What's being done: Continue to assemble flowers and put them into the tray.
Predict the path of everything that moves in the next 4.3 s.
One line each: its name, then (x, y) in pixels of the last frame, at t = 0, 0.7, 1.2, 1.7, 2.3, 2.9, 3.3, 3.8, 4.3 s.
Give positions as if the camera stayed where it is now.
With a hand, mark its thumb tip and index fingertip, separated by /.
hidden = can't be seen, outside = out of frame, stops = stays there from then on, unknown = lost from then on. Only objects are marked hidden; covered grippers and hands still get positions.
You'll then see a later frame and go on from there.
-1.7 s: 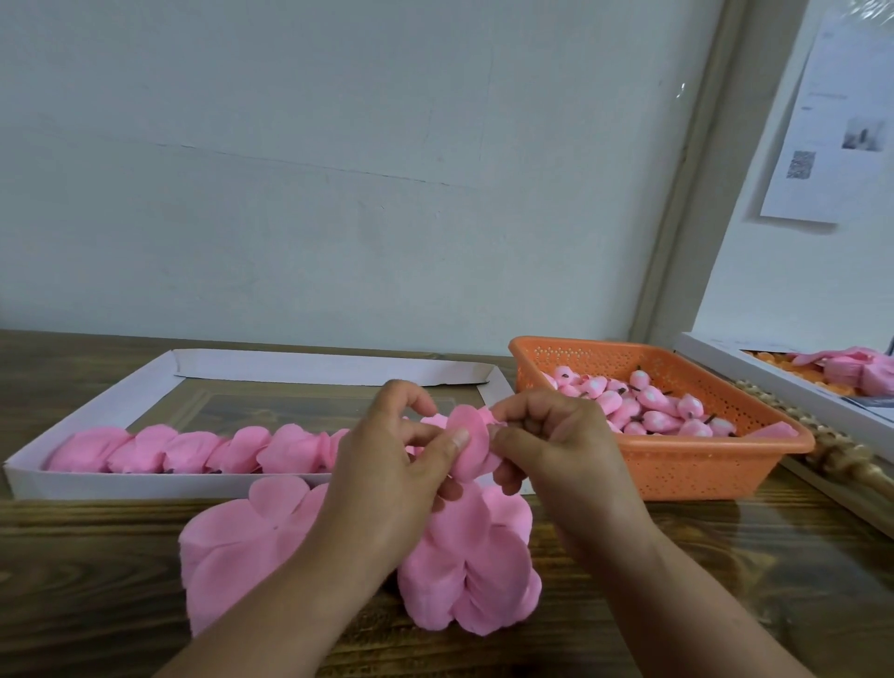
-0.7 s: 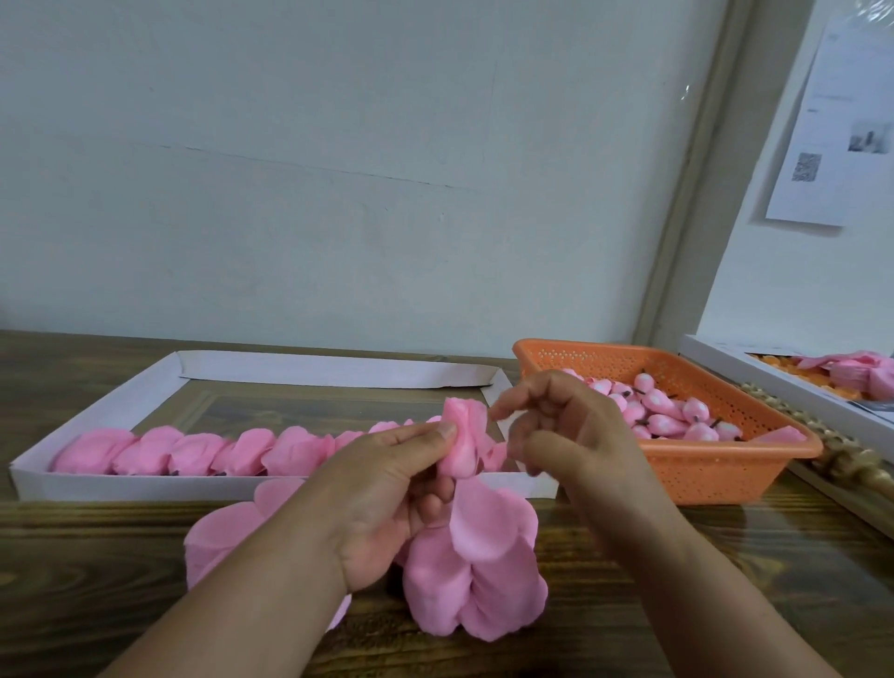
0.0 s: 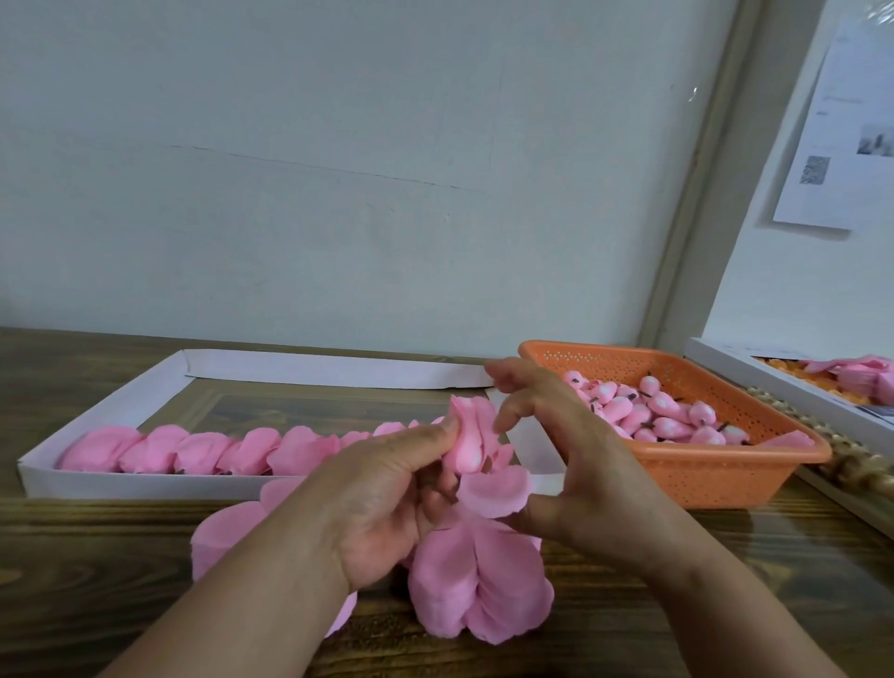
pink flower bud with stem: (471, 436) (478, 458) (490, 466) (502, 452) (496, 447) (494, 449) (487, 447) (492, 450) (482, 453)
left hand: (469, 428)/(476, 442) (467, 452)/(484, 461) (494, 458)/(513, 465) (500, 464)/(520, 467) (500, 451)/(508, 474) (496, 454)/(520, 463) (489, 448)/(518, 449) (517, 450)/(522, 469) (485, 418)/(512, 476)
right hand: (478, 503)/(486, 430) (473, 494)/(467, 461) (482, 464)/(496, 467) (524, 437)/(507, 416) (498, 480)/(506, 449) (490, 434)/(509, 444) (497, 438)/(502, 437) (504, 441)/(519, 456) (481, 420)/(493, 453)

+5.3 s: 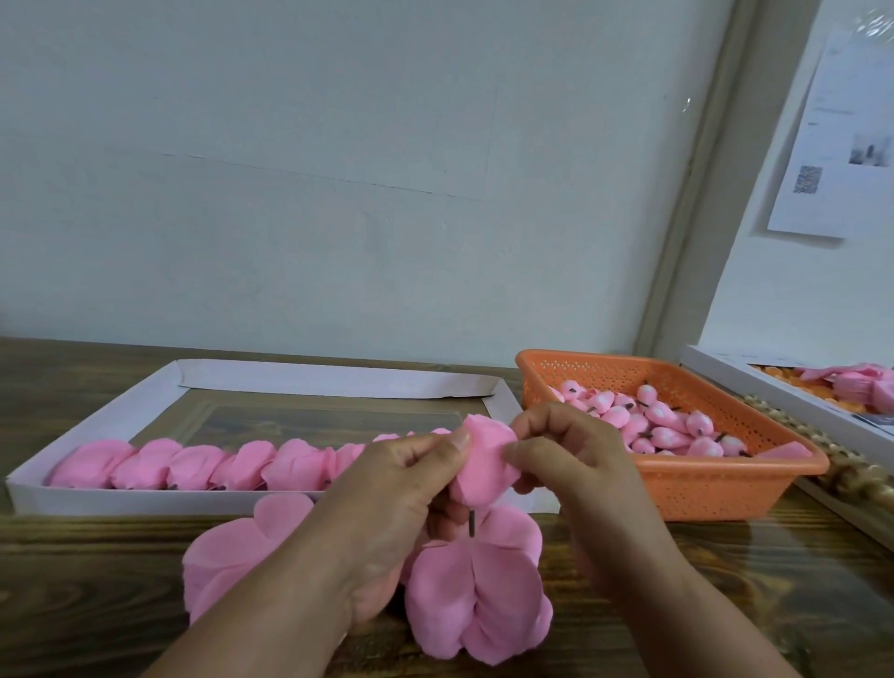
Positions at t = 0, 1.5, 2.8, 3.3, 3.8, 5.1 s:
pink flower bud with stem: (483, 461) (481, 449) (480, 442) (480, 440) (489, 444) (493, 439)
left hand: (469, 431)/(493, 476) (479, 426)/(505, 448) (464, 418)/(501, 439) (457, 416)/(486, 420) (474, 425)/(507, 431) (492, 429)/(494, 436)
right hand: (506, 453)/(503, 457) (480, 468)/(492, 458) (495, 451)/(490, 458) (489, 446)/(494, 459) (506, 455)/(504, 451) (475, 449)/(500, 375)

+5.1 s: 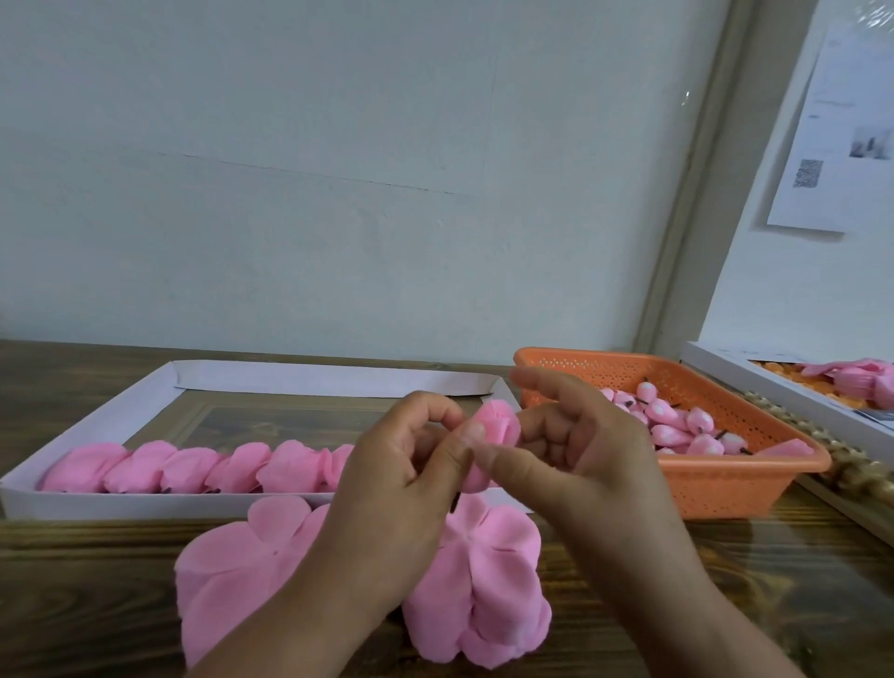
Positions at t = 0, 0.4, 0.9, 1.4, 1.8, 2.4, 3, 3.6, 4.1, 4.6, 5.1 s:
pink flower bud with stem: (489, 440) (493, 473) (488, 492) (559, 436) (557, 433) (553, 436) (553, 434) (550, 430) (566, 409) (517, 445) (515, 451)
pink five-petal sheet: (469, 547) (469, 547) (469, 547) (469, 547) (469, 547) (469, 547) (469, 547) (467, 530) (463, 468) (459, 483) (453, 496)
left hand: (487, 431)/(490, 437) (511, 456)/(502, 452) (497, 456)/(497, 471) (436, 473)/(443, 484) (451, 491)/(463, 504) (457, 488)/(477, 483) (448, 493)/(481, 518) (485, 519)/(476, 514) (450, 426)/(443, 436) (468, 468)/(479, 452) (439, 469)/(447, 475)
right hand: (470, 451)/(495, 375) (495, 462)/(506, 463) (494, 470)/(492, 475) (575, 417)/(572, 422) (574, 418)/(572, 422) (570, 420)/(568, 423) (572, 420)/(567, 423) (569, 415)/(568, 414) (592, 398)/(595, 396) (536, 430)/(534, 434) (535, 436)/(538, 436)

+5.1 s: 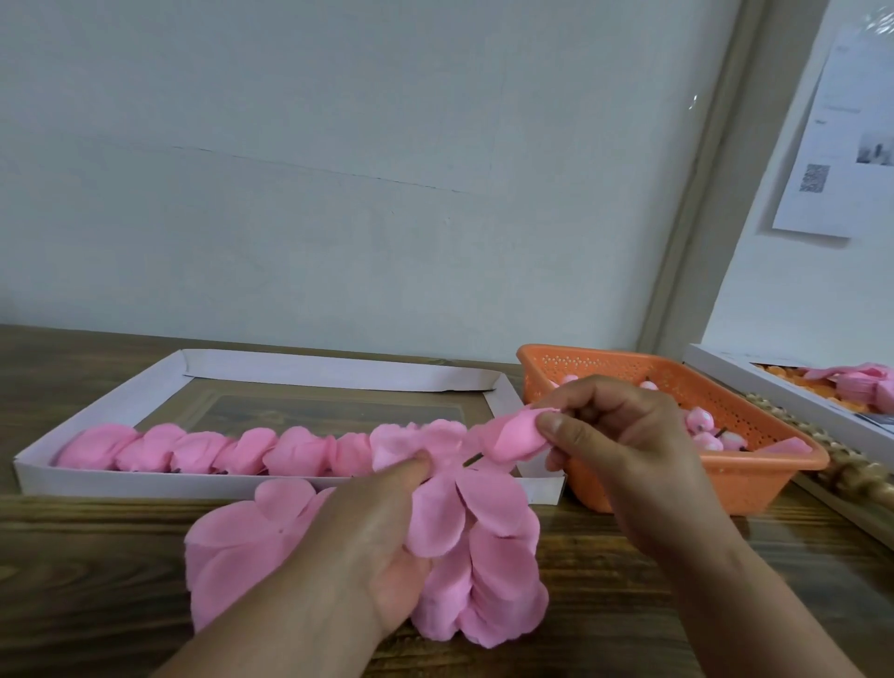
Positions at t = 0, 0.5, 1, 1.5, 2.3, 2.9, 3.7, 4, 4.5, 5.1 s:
pink flower bud with stem: (517, 436) (506, 444) (492, 455) (482, 466) (476, 474) (468, 474) (454, 481) (458, 472) (471, 472) (470, 479)
pink five-petal sheet: (455, 478) (459, 474) (464, 478) (458, 487) (457, 495) (446, 496) (438, 497) (441, 489) (448, 497) (448, 510)
left hand: (442, 455)/(449, 462) (434, 438)/(439, 453) (443, 440)/(475, 448) (449, 436)/(478, 447) (505, 506)/(508, 489) (441, 443)/(461, 476) (435, 462)/(452, 482) (434, 445)/(451, 467) (475, 457)/(488, 450) (491, 462)/(508, 468)
right hand: (536, 422)/(539, 421) (525, 429)/(519, 427) (508, 448)/(501, 449) (494, 462)/(479, 474) (486, 475)/(481, 483) (484, 475)/(478, 490) (473, 484)/(471, 503) (473, 475)/(471, 492) (474, 470)/(467, 447) (476, 477)/(490, 485)

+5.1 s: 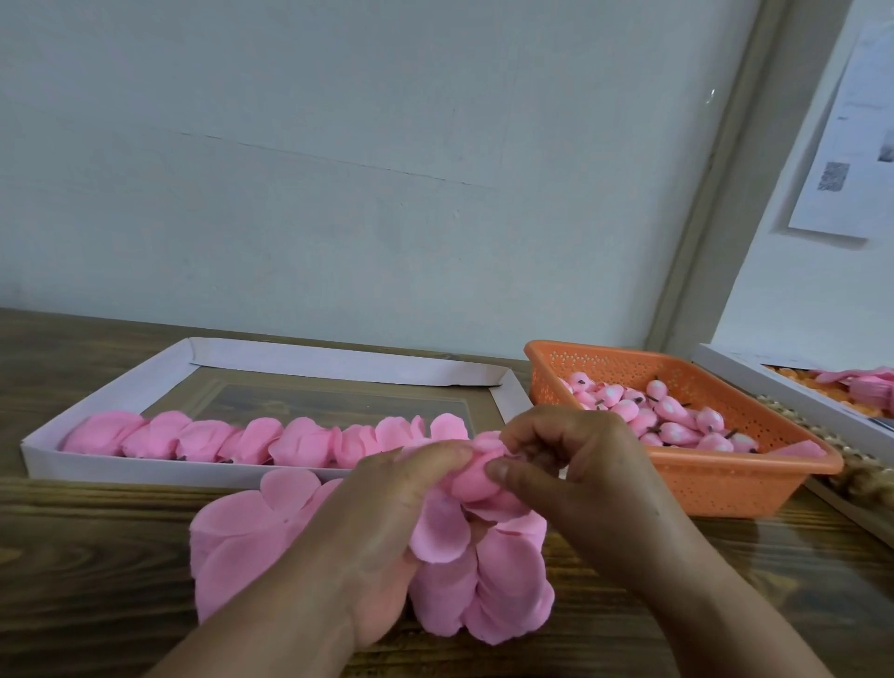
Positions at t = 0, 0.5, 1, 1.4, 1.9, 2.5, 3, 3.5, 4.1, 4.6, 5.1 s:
pink flower bud with stem: (478, 474) (477, 484) (490, 491) (485, 470) (483, 485) (482, 475) (484, 487) (479, 492) (488, 495) (490, 462) (496, 492)
pink five-petal sheet: (455, 505) (449, 511) (461, 521) (464, 504) (466, 517) (470, 500) (476, 515) (468, 520) (470, 523) (479, 491) (485, 519)
left hand: (501, 457)/(517, 464) (480, 477)/(493, 477) (499, 499)/(508, 496) (464, 487)/(494, 469) (480, 490)/(502, 497) (460, 460)/(496, 475) (480, 443)/(527, 474) (476, 446)/(506, 473) (482, 489)/(516, 495) (481, 483)/(508, 490) (471, 455)/(499, 504)
right hand: (484, 472)/(499, 481) (482, 506)/(476, 475) (495, 502)/(466, 466) (496, 467)/(500, 474) (499, 481)/(463, 422) (503, 465)/(485, 465) (503, 479)/(486, 480) (494, 479)/(480, 486) (493, 481)/(470, 484) (501, 450)/(494, 462) (494, 479)/(484, 494)

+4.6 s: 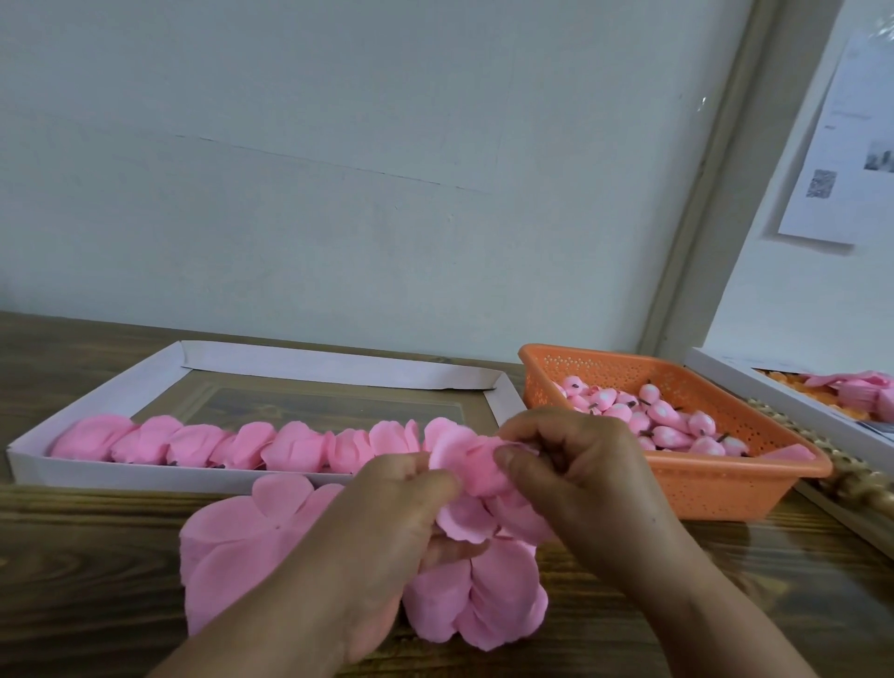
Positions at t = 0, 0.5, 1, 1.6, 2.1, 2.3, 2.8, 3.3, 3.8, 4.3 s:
pink flower bud with stem: (483, 467) (489, 498) (491, 490) (493, 476) (488, 479) (506, 451) (501, 450) (487, 465) (505, 463) (501, 483)
pink five-petal sheet: (472, 496) (478, 524) (478, 517) (490, 512) (479, 508) (476, 486) (469, 481) (467, 498) (481, 505) (487, 530)
left hand: (475, 489)/(501, 496) (465, 460)/(492, 510) (463, 430)/(511, 487) (526, 499)/(526, 492) (445, 461)/(480, 491) (444, 432)/(491, 479) (459, 467)/(479, 478) (450, 433)/(449, 487) (476, 452)/(517, 452) (485, 460)/(531, 464)
right hand: (495, 455)/(487, 468) (487, 484)/(477, 500) (490, 472)/(491, 479) (498, 455)/(489, 466) (496, 460)/(479, 467) (520, 432)/(502, 435) (515, 428)/(499, 430) (500, 445)/(473, 463) (503, 441)/(489, 458) (500, 455)/(494, 467)

